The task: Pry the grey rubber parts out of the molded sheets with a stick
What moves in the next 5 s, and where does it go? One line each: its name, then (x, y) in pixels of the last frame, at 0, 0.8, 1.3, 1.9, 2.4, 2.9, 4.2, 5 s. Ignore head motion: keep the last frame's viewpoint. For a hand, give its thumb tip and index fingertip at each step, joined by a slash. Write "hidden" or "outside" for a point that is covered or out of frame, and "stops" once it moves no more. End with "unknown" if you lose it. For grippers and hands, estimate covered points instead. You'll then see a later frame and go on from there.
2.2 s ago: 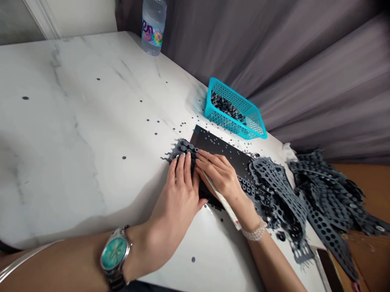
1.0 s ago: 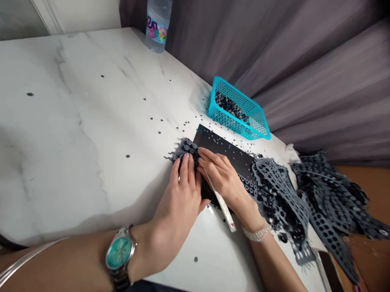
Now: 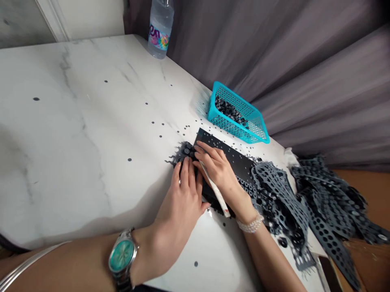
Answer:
white stick tool: (215, 190) (221, 198) (235, 174) (214, 185) (229, 179) (215, 191) (317, 213) (276, 236)
grey molded rubber sheet with rows of round parts: (213, 174) (212, 174) (211, 175) (213, 175) (211, 176) (212, 175) (215, 180) (220, 159)
left hand: (203, 199)/(198, 167) (203, 200)/(195, 169) (203, 201)/(199, 167) (205, 200)/(198, 167) (206, 201)/(199, 168) (206, 200)/(196, 170) (227, 172)/(220, 164) (241, 207)/(244, 190)
right hand: (197, 163)/(191, 158) (197, 170)/(192, 164) (218, 153)/(215, 149) (192, 160)/(188, 155) (205, 155)/(203, 151) (192, 166)/(186, 162) (306, 183)/(293, 178) (261, 204)/(255, 196)

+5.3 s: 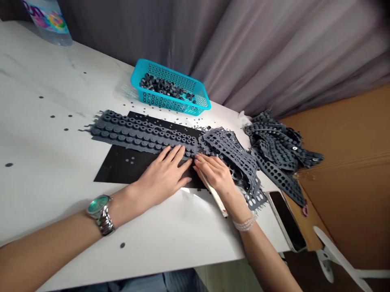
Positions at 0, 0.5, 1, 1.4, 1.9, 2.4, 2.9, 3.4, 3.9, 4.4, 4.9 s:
white stick tool: (213, 192) (220, 179) (210, 182) (215, 173) (208, 180) (206, 177) (208, 182) (223, 168) (211, 190) (221, 175) (206, 189)
left hand: (189, 175)/(190, 159) (189, 176)/(191, 159) (190, 176)/(190, 161) (190, 176)/(191, 159) (190, 178)/(189, 162) (190, 178)/(191, 159) (190, 178)/(189, 163) (190, 179)/(192, 160) (190, 181)/(188, 158) (189, 181)/(188, 159) (187, 181)/(182, 156)
right hand: (197, 168)/(192, 164) (208, 159)/(205, 156) (195, 162)/(192, 159) (207, 155)/(204, 154) (190, 160)/(187, 156) (195, 156)/(191, 153) (193, 162)/(189, 158) (211, 150)/(208, 149) (194, 167)/(189, 166) (209, 155)/(206, 152) (186, 165)/(184, 163)

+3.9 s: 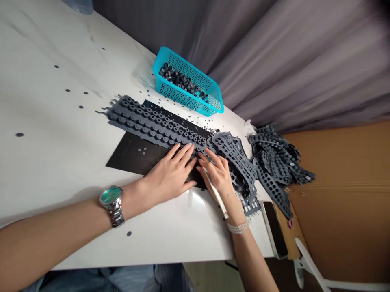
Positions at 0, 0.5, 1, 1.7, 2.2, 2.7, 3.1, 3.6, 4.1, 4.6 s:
white stick tool: (215, 192) (226, 179) (212, 191) (214, 191) (206, 191) (216, 189) (208, 190) (206, 192) (219, 174) (212, 180)
right hand: (201, 167)/(196, 165) (217, 158)/(215, 155) (195, 164)/(192, 161) (199, 164)/(197, 161) (196, 165)/(192, 161) (206, 162)/(202, 159) (197, 164)/(193, 161) (195, 165)/(192, 161) (215, 155)/(211, 152) (197, 158)/(195, 154)

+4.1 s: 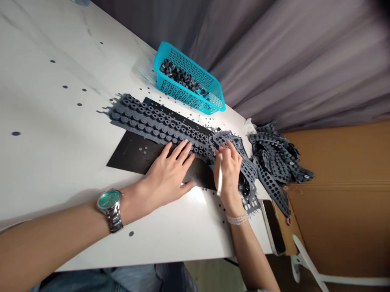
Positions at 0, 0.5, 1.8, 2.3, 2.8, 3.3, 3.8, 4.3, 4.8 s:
white stick tool: (220, 174) (214, 179) (225, 174) (210, 177) (216, 168) (209, 178) (204, 178) (216, 185) (206, 188)
right hand: (217, 154)/(213, 151) (199, 157)/(196, 153) (211, 152)/(210, 150) (194, 156)/(191, 151) (208, 148)/(206, 145) (193, 155)/(191, 151) (193, 155)/(189, 152) (199, 159)/(197, 156) (193, 162)/(188, 158)

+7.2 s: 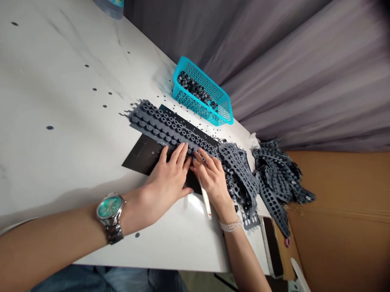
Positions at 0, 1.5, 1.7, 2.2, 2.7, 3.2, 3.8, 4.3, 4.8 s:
white stick tool: (204, 195) (208, 196) (207, 196) (203, 187) (210, 187) (204, 188) (211, 184) (203, 184) (208, 175)
right hand: (195, 168)/(190, 164) (196, 168)/(194, 164) (195, 168)/(192, 164) (202, 163)/(198, 158) (198, 162)/(195, 157) (195, 162)/(191, 157) (198, 159)/(195, 155) (192, 159)/(188, 156) (200, 152)/(198, 148)

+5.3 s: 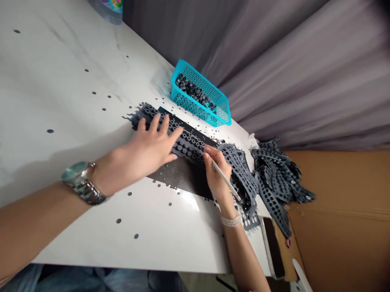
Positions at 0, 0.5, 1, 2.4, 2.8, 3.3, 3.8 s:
white stick tool: (224, 178) (212, 188) (200, 193) (195, 193) (201, 179) (203, 201) (196, 202)
grey molded rubber sheet with rows of round parts: (177, 138) (170, 140) (166, 140) stops
left hand: (174, 154)/(177, 131) (166, 169)/(175, 146) (170, 195)/(179, 165) (169, 197)/(178, 167) (168, 198)/(182, 165) (168, 199)/(180, 163) (168, 199)/(179, 164)
right hand: (206, 155)/(204, 150) (195, 164)/(192, 157) (186, 166)/(184, 161) (184, 167)/(182, 162) (199, 159)/(195, 153) (187, 171)/(183, 168) (183, 173)/(181, 169)

